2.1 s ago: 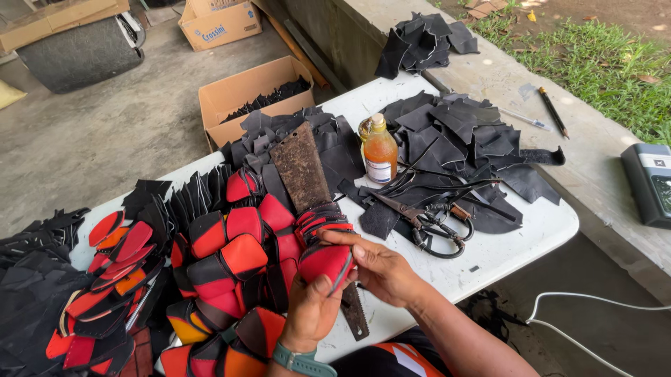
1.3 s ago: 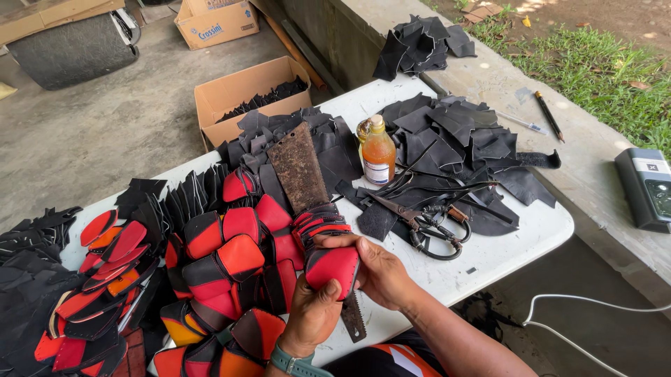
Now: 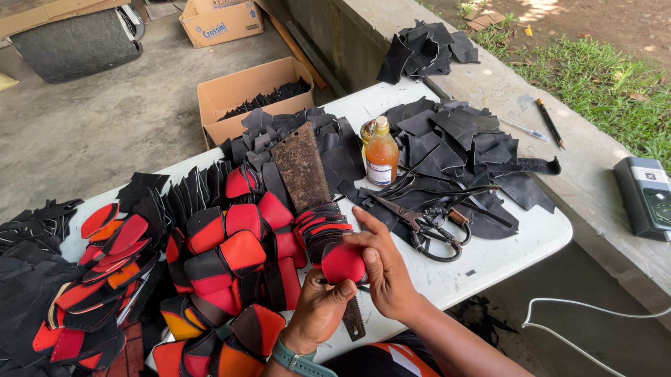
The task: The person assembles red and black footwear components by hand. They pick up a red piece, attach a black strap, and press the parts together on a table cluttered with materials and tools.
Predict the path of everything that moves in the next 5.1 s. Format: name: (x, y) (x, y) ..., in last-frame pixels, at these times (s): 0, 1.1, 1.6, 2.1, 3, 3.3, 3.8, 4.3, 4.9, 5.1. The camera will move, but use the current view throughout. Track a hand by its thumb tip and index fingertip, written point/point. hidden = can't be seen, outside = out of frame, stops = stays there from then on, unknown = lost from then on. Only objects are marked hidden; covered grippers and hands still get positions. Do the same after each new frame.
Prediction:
red and black stitched leather piece: (343, 263) (340, 257) (340, 242) (338, 242) (320, 255) (324, 253) (341, 268) (350, 285) (378, 260) (362, 263)
left hand: (350, 287)/(350, 278) (347, 264)/(346, 242) (347, 255)/(353, 234) (353, 252)/(351, 237) (285, 247)/(300, 245) (290, 249)/(309, 244) (353, 289)/(334, 256) (370, 300)/(359, 277) (409, 290)/(397, 279) (372, 289)/(370, 277)
right hand: (368, 252)/(345, 239) (369, 246)/(335, 244) (357, 241)/(343, 228) (361, 249)/(340, 229) (372, 264)/(342, 246) (366, 255)/(343, 241) (354, 276)/(350, 257) (366, 294)/(361, 284) (391, 280)/(392, 275) (374, 298)/(366, 261)

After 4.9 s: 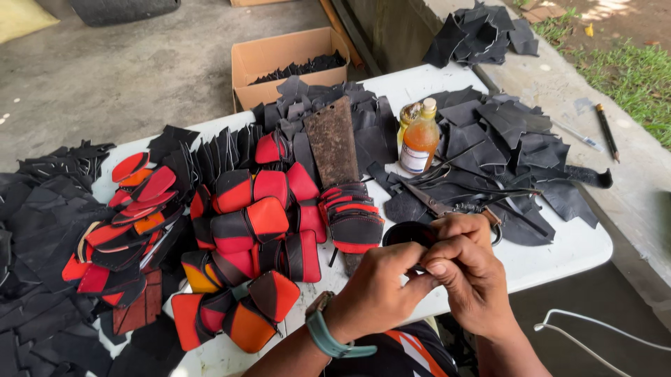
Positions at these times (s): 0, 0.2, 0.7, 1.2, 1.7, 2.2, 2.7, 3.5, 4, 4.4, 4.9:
red and black stitched leather piece: (411, 241) (399, 242) (315, 182) (276, 161) (272, 131) (297, 126) (299, 123) (301, 134) (302, 141) stops
nested stack of red and black leather pieces: (269, 149) (269, 149) (269, 149) (262, 159) (250, 131) (269, 133) (273, 137) (289, 141) (279, 137) stops
red and black stitched leather piece: hidden hidden hidden hidden hidden hidden hidden hidden (350, 170) (350, 169) (347, 216)
left hand: (443, 277)/(431, 263) (407, 269)/(405, 257) (265, 185)/(259, 172) (259, 173)/(254, 151) (253, 148)/(245, 111) (275, 142)/(258, 113) (285, 147)/(261, 121) (300, 145)/(278, 113) (373, 218)/(355, 183) (350, 193)/(320, 158) (355, 217)/(349, 188)
right hand: (426, 263)/(427, 258) (408, 279)/(403, 239) (332, 183)/(337, 150) (286, 151)/(294, 140) (286, 130)/(287, 109) (300, 130)/(302, 109) (298, 133)/(297, 106) (359, 178)/(353, 166) (367, 168)/(373, 164) (373, 175)/(372, 171) (364, 238)/(367, 207)

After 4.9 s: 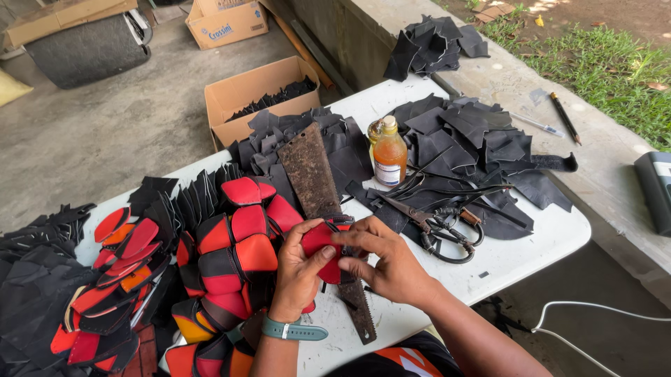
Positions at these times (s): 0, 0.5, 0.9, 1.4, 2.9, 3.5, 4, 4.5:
red and black stitched leather piece: (323, 249) (313, 247) (340, 265) (350, 239) (370, 258) (346, 258) stops
left hand: (332, 248)/(323, 220) (311, 234)/(301, 221) (354, 267)/(339, 230) (349, 266)/(321, 215) (358, 294)/(359, 249) (347, 279)/(345, 222) (345, 274)/(341, 231) (348, 274)/(341, 238)
right hand: (342, 269)/(340, 238) (346, 269)/(348, 262) (353, 255)/(352, 251) (369, 231)/(364, 227) (401, 267)/(377, 242) (367, 265)/(359, 246) (360, 274)/(362, 244) (354, 275)/(361, 241)

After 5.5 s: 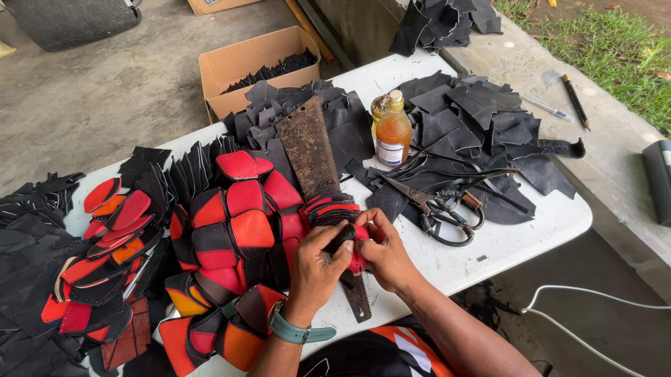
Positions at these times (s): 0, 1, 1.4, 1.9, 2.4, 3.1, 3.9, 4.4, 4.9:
red and black stitched leather piece: (351, 247) (355, 249) (358, 269) (358, 263) (356, 261) (353, 264) (346, 250) (346, 250) (346, 262)
left hand: (348, 244)/(345, 224) (353, 246)/(350, 224) (352, 267)/(352, 272) (353, 263)/(353, 265) (356, 275)/(359, 245) (353, 280)/(350, 249) (349, 256)/(341, 234) (351, 262)/(345, 237) (348, 277)/(346, 249)
right hand: (354, 244)/(357, 223) (357, 249)/(362, 232) (371, 280)/(367, 251) (366, 259)/(365, 235) (365, 259)/(364, 231) (368, 285)/(356, 238) (359, 254)/(361, 232) (362, 263)/(362, 234) (361, 270)/(354, 243)

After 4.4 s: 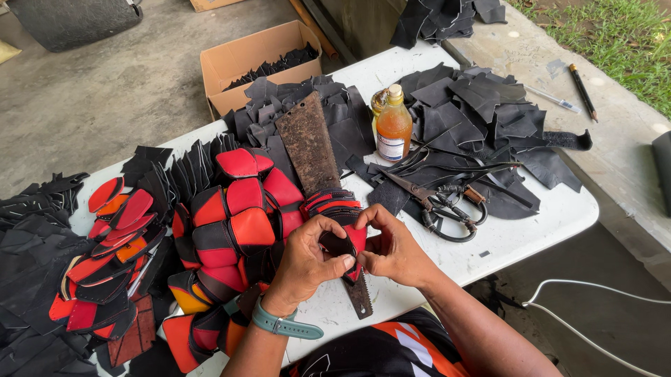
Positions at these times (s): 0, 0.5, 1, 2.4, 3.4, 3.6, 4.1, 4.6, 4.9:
red and black stitched leather piece: (345, 247) (345, 259) (341, 254) (343, 273) (343, 226) (356, 237) (341, 243) (345, 250) (345, 251)
left hand: (350, 259)/(343, 234) (346, 275)/(345, 246) (350, 274)/(347, 250) (345, 298)/(348, 259) (324, 251)/(314, 225) (339, 253)/(333, 244) (343, 244)/(337, 204) (345, 247)/(340, 210) (351, 249)/(346, 214)
right hand: (361, 260)/(360, 230) (359, 268)/(352, 239) (361, 273)/(353, 240) (362, 284)/(350, 253) (376, 233)/(363, 206) (369, 255)/(366, 207) (360, 248)/(343, 223) (358, 242)/(346, 225) (359, 246)/(347, 230)

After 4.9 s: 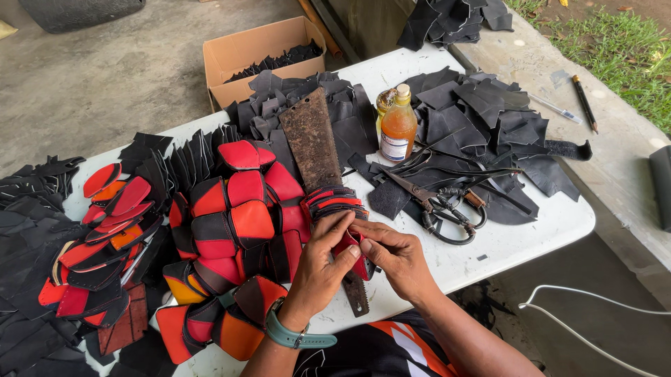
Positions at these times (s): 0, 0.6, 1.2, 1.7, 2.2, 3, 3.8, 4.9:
red and black stitched leather piece: (350, 249) (359, 254) (358, 266) (356, 261) (355, 262) (351, 262) (345, 256) (341, 242)
left hand: (356, 248)/(353, 212) (348, 259)/(362, 236) (356, 271)/(355, 265) (350, 262)/(328, 262) (350, 262)/(346, 265) (347, 269)/(335, 271) (344, 269)/(338, 237) (335, 245)/(326, 221)
right hand: (364, 245)/(353, 229) (363, 287)/(365, 214) (367, 271)/(364, 253) (361, 265)/(361, 245) (364, 260)/(358, 226) (355, 268)/(350, 240) (357, 269)/(351, 226) (358, 243)/(355, 215)

